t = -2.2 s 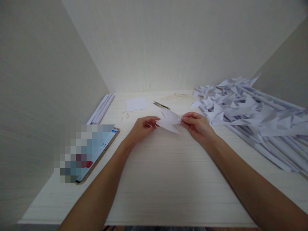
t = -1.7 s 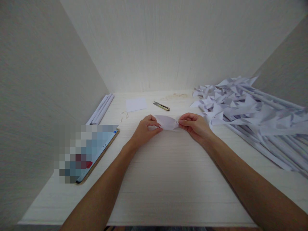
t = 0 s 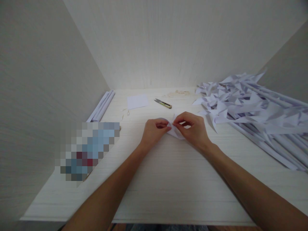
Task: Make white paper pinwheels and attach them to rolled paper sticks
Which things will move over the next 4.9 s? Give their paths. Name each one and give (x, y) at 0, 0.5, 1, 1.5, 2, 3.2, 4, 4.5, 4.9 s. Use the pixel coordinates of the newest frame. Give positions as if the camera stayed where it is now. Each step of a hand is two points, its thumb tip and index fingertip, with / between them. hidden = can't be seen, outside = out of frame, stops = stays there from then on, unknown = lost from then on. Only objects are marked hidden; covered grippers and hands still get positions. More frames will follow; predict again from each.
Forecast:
white paper pinwheel: (173, 128) (173, 128) (173, 127) (173, 127) (173, 126) (175, 127) (174, 123) (169, 117) (166, 119)
left hand: (172, 128)/(171, 127) (171, 129)/(169, 128) (171, 128)/(168, 124) (171, 128)/(169, 123) (170, 127)/(168, 122) (172, 128)/(168, 122) (173, 128)/(169, 122) (158, 117)/(152, 112) (158, 117)/(153, 114)
right hand: (175, 123)/(174, 126) (174, 125)/(172, 129) (175, 121)/(172, 123) (174, 121)/(175, 121) (175, 121)/(175, 120) (175, 120)/(175, 115) (174, 121)/(175, 118) (178, 115)/(179, 113) (174, 118)/(176, 117)

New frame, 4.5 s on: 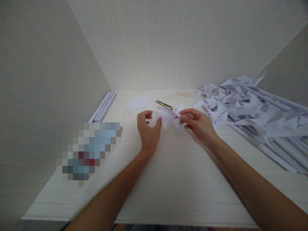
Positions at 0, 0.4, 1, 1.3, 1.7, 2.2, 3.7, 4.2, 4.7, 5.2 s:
white paper pinwheel: (170, 119) (167, 121) (164, 123) (163, 124) (165, 122) (167, 122) (170, 122) (170, 121) (171, 117) (173, 127)
left hand: (159, 118)/(153, 114) (159, 118)/(155, 115) (154, 115)/(154, 118) (153, 119)/(152, 121) (155, 118)/(154, 114) (159, 120)/(163, 116) (165, 125)/(162, 131) (164, 123)/(163, 128) (165, 124)/(168, 126) (167, 126)/(170, 124)
right hand: (180, 117)/(180, 115) (175, 120)/(177, 118) (168, 126)/(171, 125) (167, 127)/(169, 127) (169, 124)/(172, 124) (171, 123)/(173, 122) (174, 125)/(174, 123) (174, 123)/(176, 122) (175, 122)/(177, 122) (177, 121)/(178, 121)

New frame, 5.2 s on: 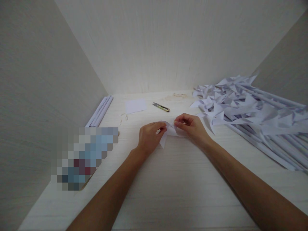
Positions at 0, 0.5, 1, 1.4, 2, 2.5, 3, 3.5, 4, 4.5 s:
left hand: (164, 129)/(166, 127) (167, 131)/(169, 124) (167, 130)/(168, 123) (168, 130)/(169, 125) (169, 132)/(170, 126) (166, 133)/(166, 124) (165, 135)/(166, 126) (164, 135)/(167, 127) (159, 123)/(157, 124) (164, 131)/(160, 122)
right hand: (174, 123)/(175, 123) (173, 123)/(175, 125) (173, 122)/(175, 124) (172, 123)/(175, 125) (175, 125)/(177, 127) (170, 129)/(172, 131) (170, 131)/(171, 133) (170, 132)/(170, 134) (172, 128)/(172, 131) (172, 127)/(172, 129)

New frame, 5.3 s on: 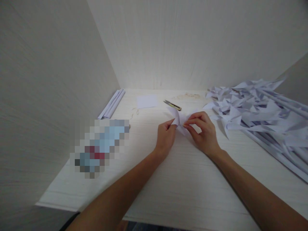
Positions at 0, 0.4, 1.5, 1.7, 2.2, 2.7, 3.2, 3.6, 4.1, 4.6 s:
left hand: (178, 123)/(185, 124) (177, 123)/(184, 118) (178, 124)/(185, 119) (178, 124)/(185, 120) (178, 124)/(185, 119) (178, 124)/(185, 118) (179, 123)/(184, 118) (181, 123)/(185, 118) (182, 125)/(186, 118) (181, 127)/(188, 119)

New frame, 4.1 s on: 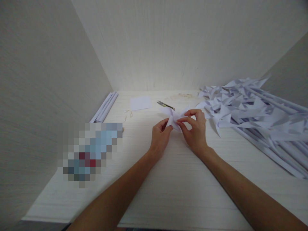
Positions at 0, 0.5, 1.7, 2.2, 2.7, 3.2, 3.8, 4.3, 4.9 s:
white paper pinwheel: (175, 119) (174, 120) (169, 119) (172, 117) (175, 118) (177, 120) (178, 118) (179, 119) (188, 111)
left hand: (174, 126)/(178, 119) (173, 127)/(180, 119) (173, 121)/(170, 117) (172, 120)/(170, 117) (176, 122)/(175, 120) (179, 125)/(168, 117) (177, 122)/(172, 118) (178, 119)/(178, 122) (128, 96)/(130, 92)
right hand: (178, 120)/(177, 122) (178, 120)/(176, 122) (181, 125)/(169, 122) (180, 119)/(183, 112) (173, 126)/(174, 120) (175, 126)/(175, 122) (176, 124)/(174, 122) (178, 124)/(176, 122) (188, 117)/(188, 116)

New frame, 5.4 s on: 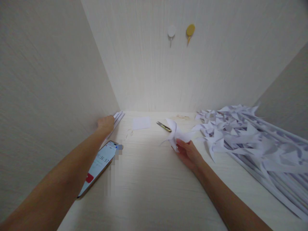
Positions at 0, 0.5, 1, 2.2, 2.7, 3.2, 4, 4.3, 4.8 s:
white paper pinwheel: (175, 135) (183, 135) (185, 134) (186, 133) (185, 133) (183, 133) (183, 133) (178, 134) (177, 134)
rolled white paper stick: hidden (134, 120) (160, 163) (161, 165) (161, 165) (161, 166) (160, 169) stops
left hand: (112, 123)/(114, 125) (139, 123)/(140, 115) (167, 151)/(171, 146) (168, 154)/(174, 147) (169, 155)/(175, 148) (168, 154)/(175, 149) (169, 156)/(176, 149) (168, 154)/(174, 151) (168, 153)/(173, 149)
right hand: (175, 140)/(175, 135) (184, 140)/(183, 139) (185, 138)/(184, 138) (184, 137)/(185, 136) (183, 138)/(185, 136) (181, 138)/(186, 138) (182, 137)/(185, 136) (178, 138)/(181, 131) (179, 139)/(182, 132)

